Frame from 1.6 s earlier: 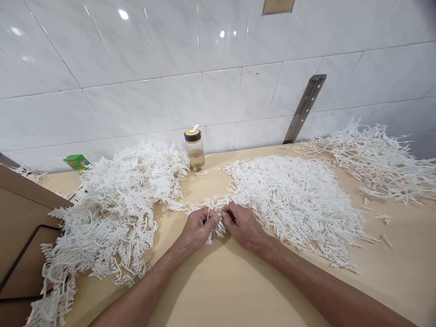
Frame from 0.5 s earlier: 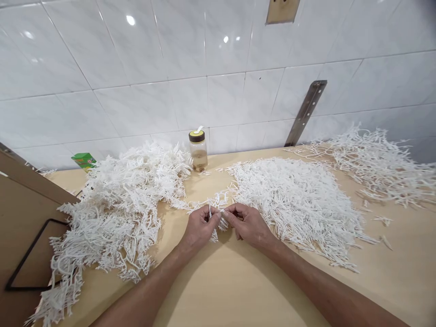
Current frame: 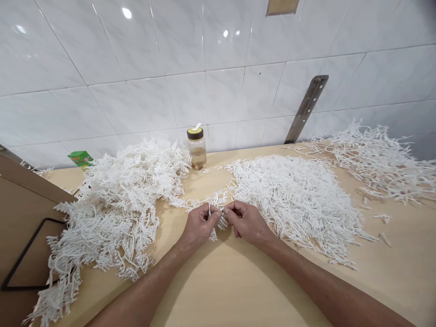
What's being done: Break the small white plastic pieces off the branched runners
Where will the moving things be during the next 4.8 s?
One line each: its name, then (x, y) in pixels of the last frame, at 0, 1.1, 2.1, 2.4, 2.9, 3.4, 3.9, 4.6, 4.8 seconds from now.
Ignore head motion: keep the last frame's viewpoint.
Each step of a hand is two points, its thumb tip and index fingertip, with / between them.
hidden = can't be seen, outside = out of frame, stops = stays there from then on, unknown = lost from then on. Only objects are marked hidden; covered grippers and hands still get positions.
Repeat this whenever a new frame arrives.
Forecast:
right hand: (224, 211)/(224, 215) (229, 203)/(227, 205) (225, 204)/(223, 207) (228, 206)/(225, 208) (228, 207)/(226, 210) (235, 201)/(234, 203) (240, 194)/(236, 195) (228, 206)/(222, 204) (226, 208)/(225, 211)

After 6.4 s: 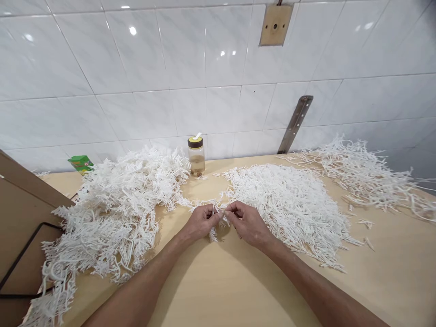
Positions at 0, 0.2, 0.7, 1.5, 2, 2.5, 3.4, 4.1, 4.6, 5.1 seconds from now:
left hand: (226, 213)/(220, 221) (226, 213)/(216, 222) (222, 214)/(215, 221) (218, 216)/(215, 223) (221, 209)/(212, 218) (220, 209)/(214, 218) (221, 214)/(214, 224) (220, 218)/(215, 226) (220, 217)/(214, 226) (223, 216)/(217, 225)
right hand: (226, 212)/(226, 215) (226, 215)/(223, 215) (228, 214)/(226, 216) (227, 215)/(224, 219) (239, 202)/(237, 201) (226, 209)/(230, 222) (227, 218)/(227, 221) (229, 221)/(226, 224) stops

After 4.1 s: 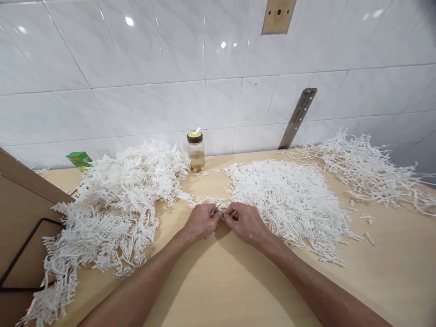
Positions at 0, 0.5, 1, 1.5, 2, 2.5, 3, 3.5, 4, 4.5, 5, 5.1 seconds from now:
left hand: (220, 213)/(215, 222) (220, 213)/(214, 221) (223, 212)/(216, 220) (219, 212)/(213, 219) (219, 203)/(211, 213) (222, 206)/(215, 216) (222, 213)/(216, 220) (220, 211)/(214, 218) (216, 202)/(208, 212) (218, 204)/(214, 213) stops
right hand: (229, 217)/(226, 220) (227, 214)/(226, 221) (228, 214)/(229, 219) (226, 216)/(225, 219) (245, 198)/(246, 201) (224, 211)/(220, 210) (228, 218)/(227, 221) (226, 220)/(227, 222) (239, 201)/(242, 204) (224, 212)/(223, 214) (224, 214)/(223, 219) (223, 216)/(222, 221)

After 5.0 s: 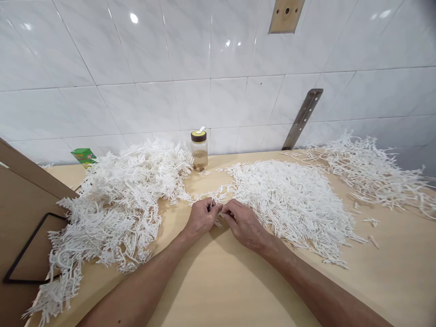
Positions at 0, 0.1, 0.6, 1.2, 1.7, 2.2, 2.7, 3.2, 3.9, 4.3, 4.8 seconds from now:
white branched plastic runner: (217, 212) (217, 211) (211, 204) (215, 204) (220, 205) (219, 206) (219, 210) (220, 209) (219, 207) (217, 204) (213, 205)
left hand: (221, 205)/(215, 214) (220, 205)/(214, 213) (215, 194)/(217, 197) (222, 199)/(219, 212) (224, 204)/(216, 217) (223, 199)/(217, 218) (224, 200)/(218, 220) (225, 202)/(217, 213) (225, 203)/(221, 211) (221, 199)/(217, 209) (223, 199)/(222, 205)
right hand: (227, 213)/(226, 218) (226, 215)/(225, 220) (229, 210)/(228, 214) (237, 204)/(237, 201) (233, 207)/(232, 205) (224, 211)/(225, 210) (224, 208)/(228, 216) (227, 204)/(230, 214) (228, 206)/(228, 209) (227, 207)/(227, 209) (231, 198)/(230, 208)

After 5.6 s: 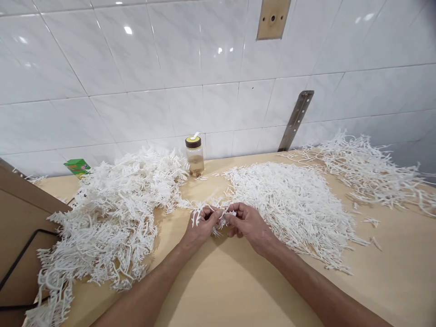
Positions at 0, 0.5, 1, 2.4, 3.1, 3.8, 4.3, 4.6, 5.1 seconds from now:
white branched plastic runner: (213, 216) (219, 219) (216, 219) (215, 216) (209, 216) (208, 214) (207, 209) (208, 222) (211, 209)
left hand: (221, 210)/(219, 222) (223, 217)/(222, 216) (226, 216)/(222, 222) (229, 217)/(227, 217) (223, 209)/(220, 221) (222, 207)/(219, 218) (218, 205)/(214, 214) (220, 209)/(217, 217) (222, 208)/(216, 218)
right hand: (223, 213)/(227, 212) (224, 215)/(228, 215) (226, 214)/(231, 215) (226, 219)/(228, 217) (219, 216)/(222, 219) (220, 215)/(223, 221) (220, 213)/(221, 215) (225, 203)/(225, 216) (224, 206)/(226, 215)

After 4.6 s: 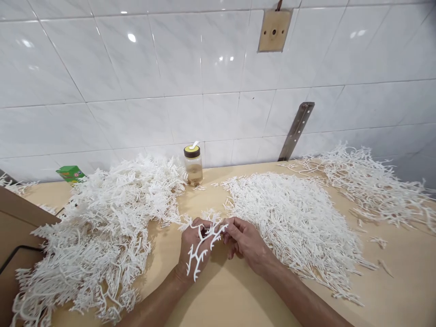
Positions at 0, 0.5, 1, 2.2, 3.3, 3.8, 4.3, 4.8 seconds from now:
white branched plastic runner: (206, 242) (209, 225) (214, 228) (218, 232) (209, 228) (215, 234) (214, 227) (207, 235)
right hand: (224, 220)/(224, 233) (223, 223)/(225, 232) (225, 222)/(224, 229) (229, 224)/(228, 232) (233, 218)/(231, 229) (226, 228)/(227, 229) (228, 229)/(227, 231) (246, 210)/(247, 218)

